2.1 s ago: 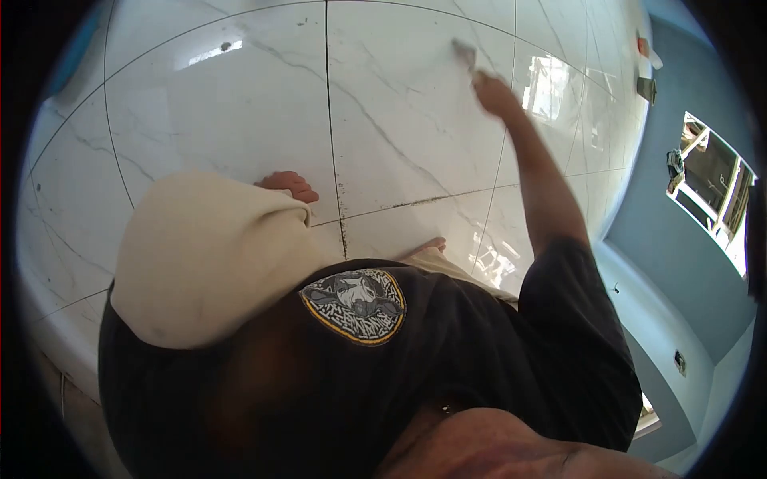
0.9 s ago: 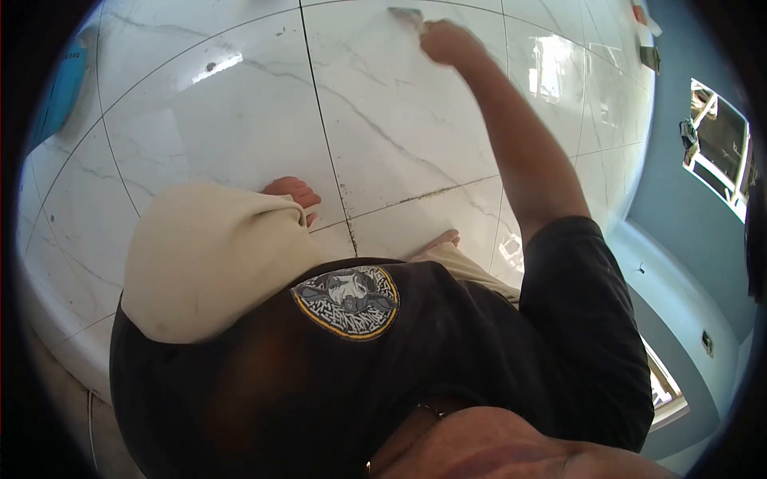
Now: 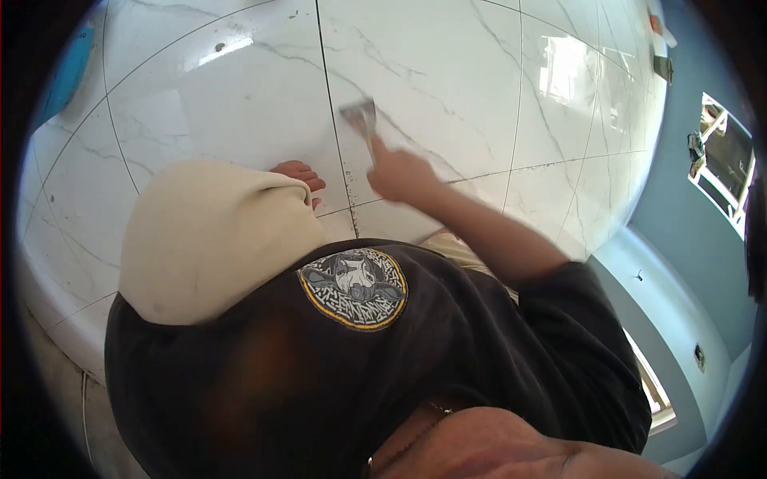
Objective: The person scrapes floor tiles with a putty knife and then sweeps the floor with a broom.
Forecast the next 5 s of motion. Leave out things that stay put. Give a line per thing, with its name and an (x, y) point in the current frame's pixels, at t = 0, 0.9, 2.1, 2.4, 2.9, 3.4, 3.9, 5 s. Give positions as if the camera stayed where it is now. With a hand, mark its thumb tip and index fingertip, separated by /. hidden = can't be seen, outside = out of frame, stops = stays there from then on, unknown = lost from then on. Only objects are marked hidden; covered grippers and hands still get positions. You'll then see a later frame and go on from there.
putty knife with pale handle: (368, 129) (359, 37) (359, 50) (375, 196) (377, 132) (335, 39) (473, 152) (503, 151)
left hand: (314, 201)/(319, 187) (314, 203)/(319, 189) (315, 202)/(323, 189) (313, 200)/(321, 188) (315, 205)/(319, 197) (315, 204)/(318, 192) (319, 205)/(326, 192) (300, 180)/(307, 171)
right hand: (376, 163)/(377, 126) (370, 61)/(382, 69) (367, 92)/(370, 73) (395, 226)/(383, 194) (398, 170)/(393, 138) (347, 53)/(331, 61) (469, 180)/(462, 181) (498, 173)/(494, 180)

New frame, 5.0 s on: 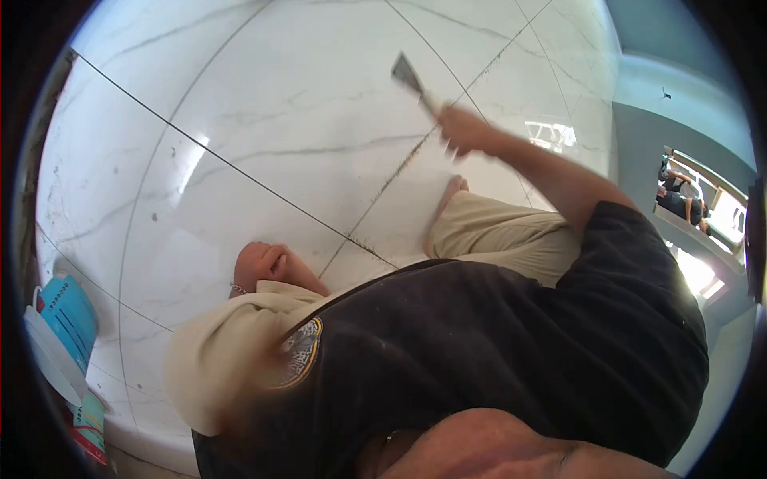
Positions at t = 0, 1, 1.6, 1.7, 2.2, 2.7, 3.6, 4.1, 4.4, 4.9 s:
putty knife with pale handle: (422, 93) (459, 46) (585, 188) (591, 173) (577, 129) (566, 157) (486, 293) (526, 292) (579, 190) (578, 130)
left hand: (281, 260)/(279, 251) (320, 82)/(343, 65) (418, 73)/(389, 21) stops
right hand: (434, 119)/(438, 126) (479, 64)/(477, 62) (584, 202)/(585, 201) (587, 186)/(587, 188) (573, 134)/(577, 134) (566, 162)/(569, 159) (478, 308)/(487, 299) (517, 311)/(526, 308) (570, 202)/(575, 200) (574, 137)/(579, 137)

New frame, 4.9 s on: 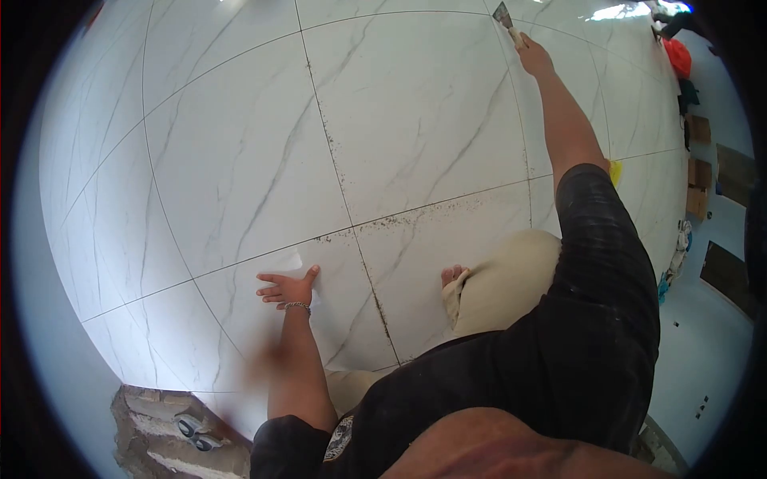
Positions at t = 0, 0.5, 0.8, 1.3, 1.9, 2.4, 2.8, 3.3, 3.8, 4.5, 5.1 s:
putty knife with pale handle: (511, 28) (516, 52) (536, 121) (548, 246) (442, 133) (292, 39) (327, 178) (380, 336) (411, 400) (423, 443) (533, 347)
right hand: (516, 45)/(521, 32) (527, 72)/(527, 53) (546, 145)/(547, 125) (554, 268)/(558, 249) (461, 167)/(463, 137) (302, 53)/(305, 48) (339, 213)/(341, 182) (387, 363)/(388, 340) (411, 417)/(414, 400) (428, 449)/(430, 436) (531, 353)/(537, 341)

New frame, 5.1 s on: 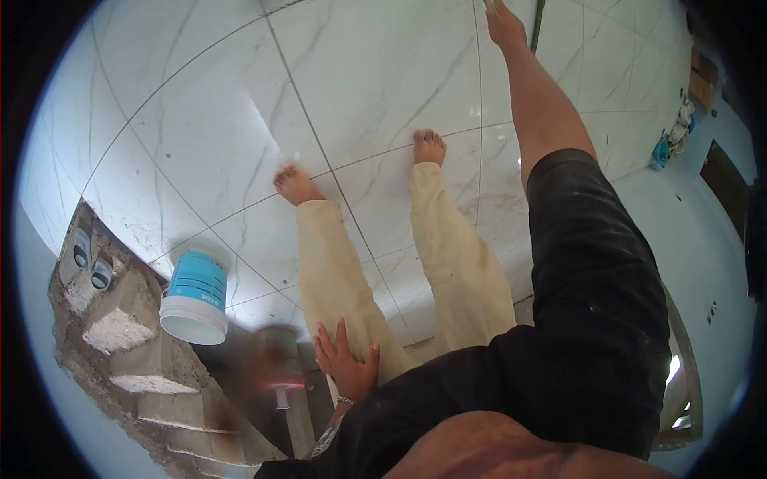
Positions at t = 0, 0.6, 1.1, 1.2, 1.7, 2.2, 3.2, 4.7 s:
putty knife with pale handle: (489, 5) (497, 122) (499, 112) (495, 140) (426, 138) (403, 152) (363, 177) (515, 132)
left hand: (376, 349)/(341, 322) (439, 323)/(413, 298) (426, 333)/(400, 307) (420, 338)/(396, 312) (385, 362)/(352, 339) (358, 367)/(331, 348) (382, 355)/(357, 337) (350, 351)/(326, 328)
right hand: (487, 12)/outside (502, 152)/(506, 134) (504, 143)/(507, 126) (499, 168)/(502, 150) (436, 171)/(440, 145) (288, 113)/(290, 89) (395, 177)/(375, 171) (506, 138)/(507, 136)

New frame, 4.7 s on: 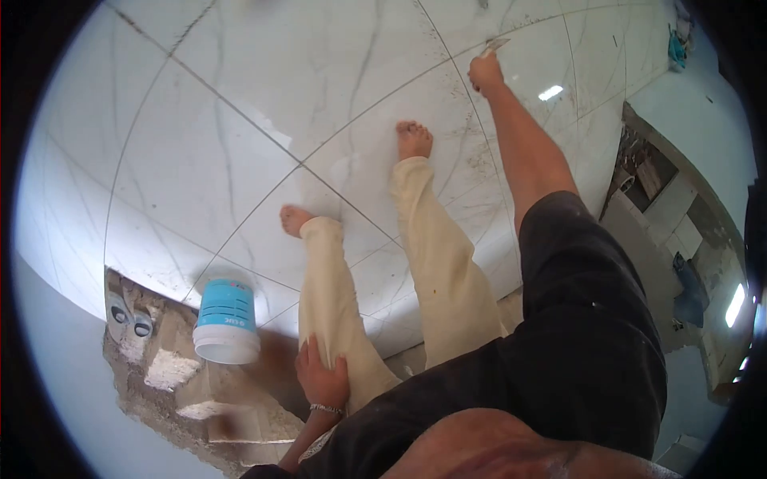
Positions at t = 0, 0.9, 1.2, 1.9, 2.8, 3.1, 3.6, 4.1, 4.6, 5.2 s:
putty knife with pale handle: (490, 49) (323, 136) (234, 155) (159, 108) (157, 122) (213, 244) (254, 173) (208, 117) (175, 90) (251, 140)
left hand: (341, 359)/(311, 337) (355, 361)/(327, 342) (341, 370)/(315, 350) (320, 377)/(297, 357) (327, 376)/(302, 356) (248, 297)/(239, 281) (266, 185)/(248, 167) (220, 129)/(209, 114) (185, 98)/(179, 91) (268, 160)/(253, 140)
right hand: (481, 60)/(484, 57) (353, 151)/(348, 128) (251, 172)/(245, 147) (175, 125)/(188, 114) (167, 134)/(181, 123) (229, 257)/(234, 246) (341, 290)/(345, 275) (338, 290)/(340, 275) (329, 288)/(330, 276) (333, 296)/(333, 284)

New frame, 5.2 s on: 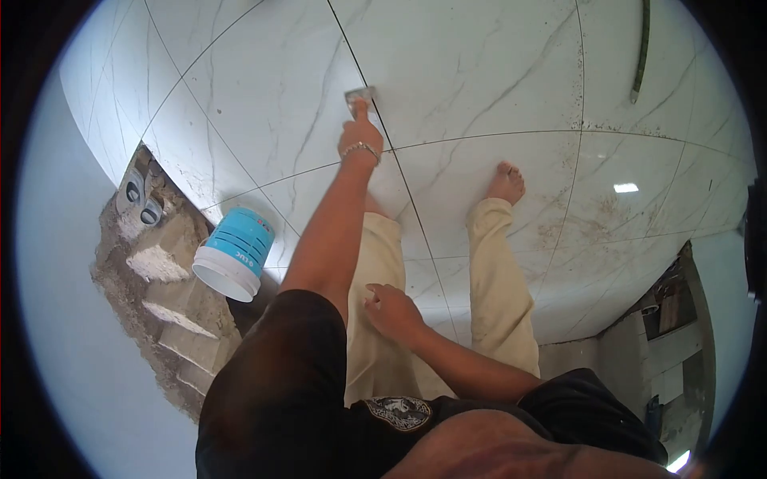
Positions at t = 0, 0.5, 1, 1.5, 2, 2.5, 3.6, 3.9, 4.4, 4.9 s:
putty knife with pale handle: (360, 103) (335, 55) (339, 66) (321, 54) (393, 110) (378, 51) (444, 71) (462, 78) (400, 52) (560, 100)
left hand: (368, 132)/(360, 103) (347, 76)/(342, 51) (346, 87)/(338, 59) (344, 49)/(341, 30) (403, 135)/(393, 104) (394, 68)/(381, 42) (463, 41)/(480, 26) (450, 93)/(468, 75) (376, 68)/(408, 51) (541, 104)/(556, 98)
right hand: (369, 302)/(372, 288) (366, 300)/(368, 285) (365, 302)/(367, 288) (364, 304)/(366, 292) (357, 312)/(361, 308) (356, 305)/(362, 303) (367, 304)/(367, 293) (363, 307)/(362, 295) (366, 300)/(366, 292) (371, 307)/(371, 299)

